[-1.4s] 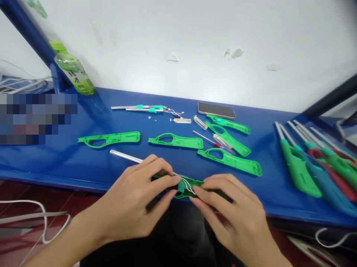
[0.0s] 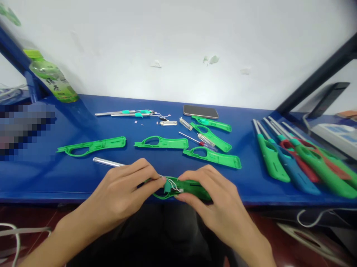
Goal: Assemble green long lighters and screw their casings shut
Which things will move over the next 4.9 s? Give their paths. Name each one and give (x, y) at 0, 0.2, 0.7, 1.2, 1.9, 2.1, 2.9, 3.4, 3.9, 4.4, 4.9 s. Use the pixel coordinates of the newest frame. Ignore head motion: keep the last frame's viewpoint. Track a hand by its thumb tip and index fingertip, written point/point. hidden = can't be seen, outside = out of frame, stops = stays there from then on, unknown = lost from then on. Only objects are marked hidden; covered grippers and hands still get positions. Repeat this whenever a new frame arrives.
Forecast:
green lighter casing half: (183, 188) (183, 186) (177, 184) (178, 184) (178, 185) (178, 185) (178, 184) (179, 185) (179, 184) (178, 179) (175, 179)
metal lighter nozzle tube with teal collar and wires: (117, 165) (123, 165) (138, 166) (126, 172) (131, 177) (133, 177) (78, 175) (86, 175) (86, 173) (72, 171) (95, 180)
left hand: (153, 181)/(165, 182) (154, 178)/(167, 181) (143, 168)/(155, 165) (138, 175)/(148, 174) (133, 179)/(148, 180) (128, 177)/(147, 182) (147, 176)/(155, 179) (154, 179)/(165, 179) (154, 175)/(166, 175) (154, 169)/(165, 165) (121, 137)/(127, 137)
right hand: (180, 192)/(179, 183) (181, 190)/(181, 182) (181, 191)/(180, 182) (181, 190)/(181, 187) (181, 191)/(181, 187) (181, 191)/(181, 187) (181, 190)/(180, 184) (180, 190)/(174, 172) (180, 190)/(174, 172) (202, 151)/(198, 148) (202, 119)/(204, 114)

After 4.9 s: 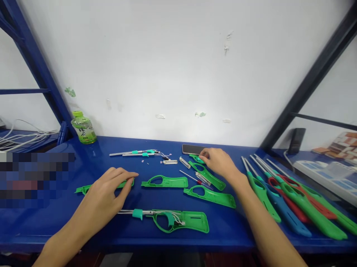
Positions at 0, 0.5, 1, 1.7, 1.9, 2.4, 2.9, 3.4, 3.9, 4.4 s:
clear fuel canister: (185, 162) (185, 161) (201, 151) (200, 165) (192, 169) (174, 191) (166, 199) (168, 199) (169, 198) (163, 201)
tiny white plastic piece: (161, 162) (161, 162) (158, 159) (154, 153) (153, 152) (148, 189) (154, 194) (154, 199) (155, 198) (152, 201)
left hand: (136, 179)/(139, 177) (140, 170)/(144, 169) (160, 162)/(160, 156) (164, 164)/(164, 157) (164, 153)/(160, 150) (148, 183)/(148, 195) (155, 188)/(156, 202) (155, 193)/(155, 204) (156, 194)/(151, 208) (151, 196)/(145, 213)
right hand: (199, 158)/(201, 153) (183, 160)/(185, 154) (201, 150)/(200, 155) (199, 165)/(198, 169) (193, 168)/(190, 173) (173, 194)/(167, 199) (163, 204)/(154, 202) (163, 202)/(157, 200) (164, 200)/(159, 198) (164, 204)/(151, 196)

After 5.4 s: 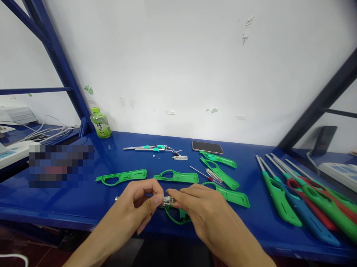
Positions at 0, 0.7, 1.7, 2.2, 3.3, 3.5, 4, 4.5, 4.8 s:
clear fuel canister: (172, 200) (214, 194) (206, 202) stops
tiny white plastic piece: (165, 200) (201, 191) (191, 203) stops
left hand: (171, 193)/(157, 208) (187, 205)/(192, 205) (186, 201)/(191, 205) (186, 202)/(192, 206) (186, 203)/(192, 205) (186, 203)/(192, 206) (185, 203)/(192, 206) stops
right hand: (180, 201)/(162, 195) (210, 192)/(208, 204) (201, 200)/(195, 206) (201, 201)/(195, 208) (199, 200)/(196, 211) (199, 202)/(197, 212) (198, 203)/(195, 212) (198, 203)/(193, 211) (198, 206)/(194, 208)

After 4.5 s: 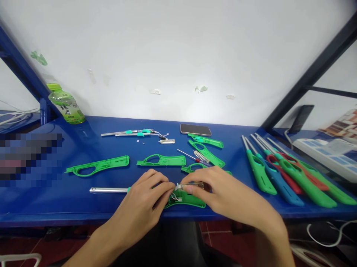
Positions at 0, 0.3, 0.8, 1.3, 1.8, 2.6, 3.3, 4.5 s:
right hand: (183, 186)/(179, 194) (184, 189)/(179, 192) (184, 189)/(178, 190) (184, 189)/(179, 191) (186, 187)/(178, 189) (185, 193)/(178, 190) (185, 189)/(177, 185) (183, 190)/(176, 189)

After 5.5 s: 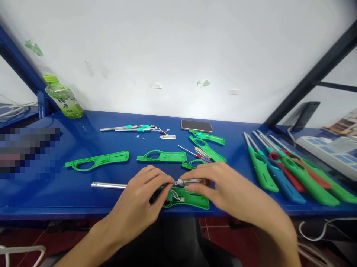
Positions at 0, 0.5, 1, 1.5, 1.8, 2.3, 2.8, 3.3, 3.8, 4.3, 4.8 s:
metal lighter nozzle tube with teal collar and wires: (119, 186) (119, 186) (119, 186) (119, 186) (119, 186) (119, 186) (119, 186) (119, 186) (105, 185) (119, 189) (120, 189)
clear fuel canister: (192, 182) (192, 182) (192, 182) (192, 183) (192, 182) (192, 182) (193, 182) (194, 180) (196, 185) (195, 189) (195, 191)
left hand: (170, 182)/(177, 185) (170, 183)/(177, 187) (170, 184)/(177, 187) (170, 184)/(177, 188) (171, 183)/(177, 187) (170, 184)/(178, 187) (170, 183)/(177, 187) (170, 183)/(179, 183) (162, 185)/(168, 181) (172, 205)/(178, 193) (173, 205)/(178, 193)
right hand: (186, 185)/(178, 184) (186, 186)/(178, 186) (185, 187)/(177, 186) (185, 186)/(176, 186) (186, 187)/(173, 185) (187, 185)/(177, 185) (187, 186)/(179, 185) (186, 183)/(186, 184) (186, 185)/(191, 190) (189, 191)/(189, 192) (188, 192)/(189, 194)

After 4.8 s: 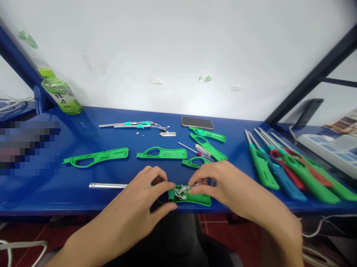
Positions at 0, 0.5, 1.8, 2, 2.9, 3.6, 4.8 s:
green lighter casing half: (182, 195) (182, 195) (182, 193) (183, 194) (182, 194) (182, 193) (181, 186)
metal lighter nozzle tube with teal collar and wires: (118, 186) (117, 187) (121, 183) (122, 183) (121, 183) (122, 181) (117, 178)
left hand: (172, 203)/(178, 191) (173, 202)/(175, 188) (172, 200)/(178, 191) (171, 200)/(184, 193) (171, 198)/(185, 192) (172, 197)/(183, 196) (166, 185)/(177, 176)
right hand: (188, 189)/(189, 192) (189, 190)/(188, 192) (192, 192)/(190, 189) (192, 192)/(190, 189) (191, 191)/(192, 194) (200, 193)/(197, 195) (231, 147)/(229, 148)

